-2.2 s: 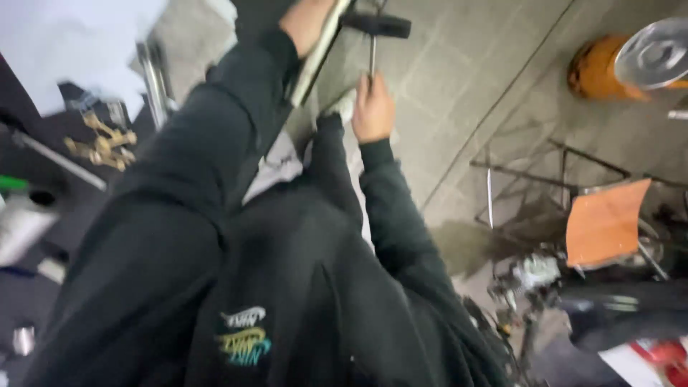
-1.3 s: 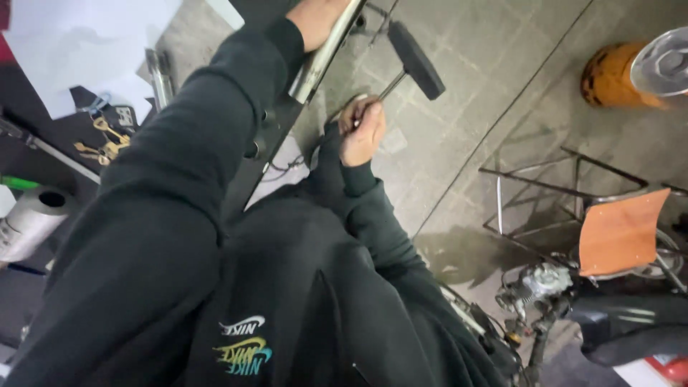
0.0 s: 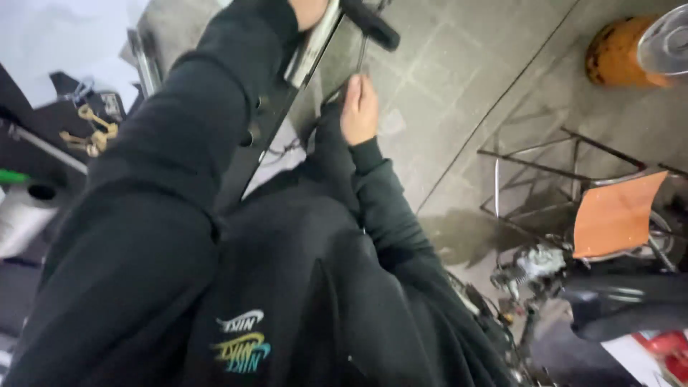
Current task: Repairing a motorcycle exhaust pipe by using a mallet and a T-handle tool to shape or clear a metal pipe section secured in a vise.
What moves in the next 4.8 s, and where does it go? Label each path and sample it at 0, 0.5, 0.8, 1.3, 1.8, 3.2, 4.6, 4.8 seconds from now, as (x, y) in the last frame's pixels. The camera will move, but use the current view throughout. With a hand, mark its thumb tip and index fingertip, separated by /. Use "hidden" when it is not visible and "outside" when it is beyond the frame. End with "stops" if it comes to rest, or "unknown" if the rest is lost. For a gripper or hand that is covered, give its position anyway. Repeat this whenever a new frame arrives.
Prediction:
black rubber mallet with metal handle: (367, 32) (399, 63) (420, 34) (384, 14) (453, 29) (410, 53) (469, 22) (425, 35)
left hand: (345, 15)/(354, 9) (343, 14)/(348, 0) outside outside outside outside/(346, 23) (351, 8)/(361, 8) (353, 33)/(352, 12)
right hand: (366, 104)/(366, 108) (375, 90)/(365, 100) (375, 78)/(370, 89) (367, 85)/(369, 73) (377, 70)/(381, 55) (398, 97)/(385, 108) (444, 73)/(422, 80) (406, 86)/(394, 96)

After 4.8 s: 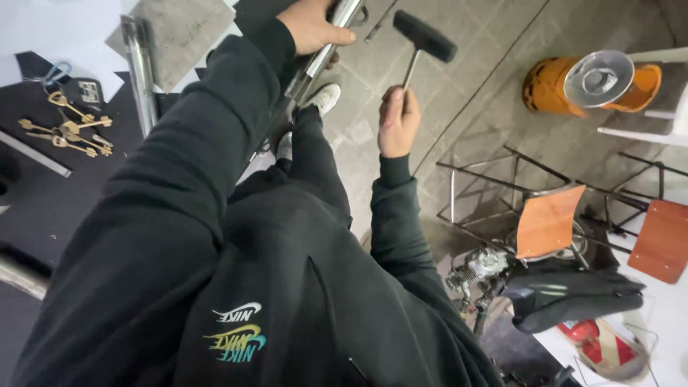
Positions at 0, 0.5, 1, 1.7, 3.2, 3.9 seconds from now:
black rubber mallet with metal handle: (420, 45) (383, 28) (361, 35) (435, 9) outside outside
left hand: (352, 36)/(349, 16) (341, 62)/(323, 41) (337, 60)/(318, 41) (337, 50)/(321, 38) (344, 49)/(329, 29) (337, 49)/(320, 27)
right hand: (401, 90)/(387, 99) (378, 70)/(365, 88) (382, 87)/(385, 86) (420, 74)/(419, 55) (429, 30)/(426, 16) (448, 20)/outside

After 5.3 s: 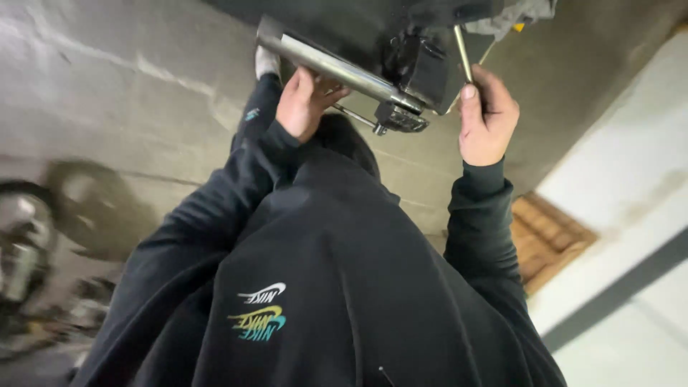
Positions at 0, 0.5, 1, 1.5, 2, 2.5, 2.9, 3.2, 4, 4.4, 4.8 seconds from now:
black rubber mallet with metal handle: (457, 22) (459, 62) (444, 69) (467, 65) (464, 59) (447, 34) (440, 37) (462, 17) (407, 26) (408, 37) outside
left hand: (308, 75)/(332, 63) (317, 82)/(355, 60) (357, 37)/(373, 27) (361, 32)/(379, 35) (355, 33)/(376, 28) (350, 47)/(375, 39) (352, 65)/(375, 47) (339, 68)/(362, 46) (328, 69)/(358, 42) (335, 56)/(360, 28) (349, 84)/(347, 42)
right hand: (470, 92)/(470, 78) (486, 91)/(483, 85) (496, 73)/(486, 68) (498, 64)/(500, 55) (526, 27)/(507, 16) (513, 29)/(508, 28) (507, 20)/(500, 13) (486, 28)/(482, 28) (483, 13)/(477, 1) (486, 18)/(479, 9) (489, 17)/(473, 18)

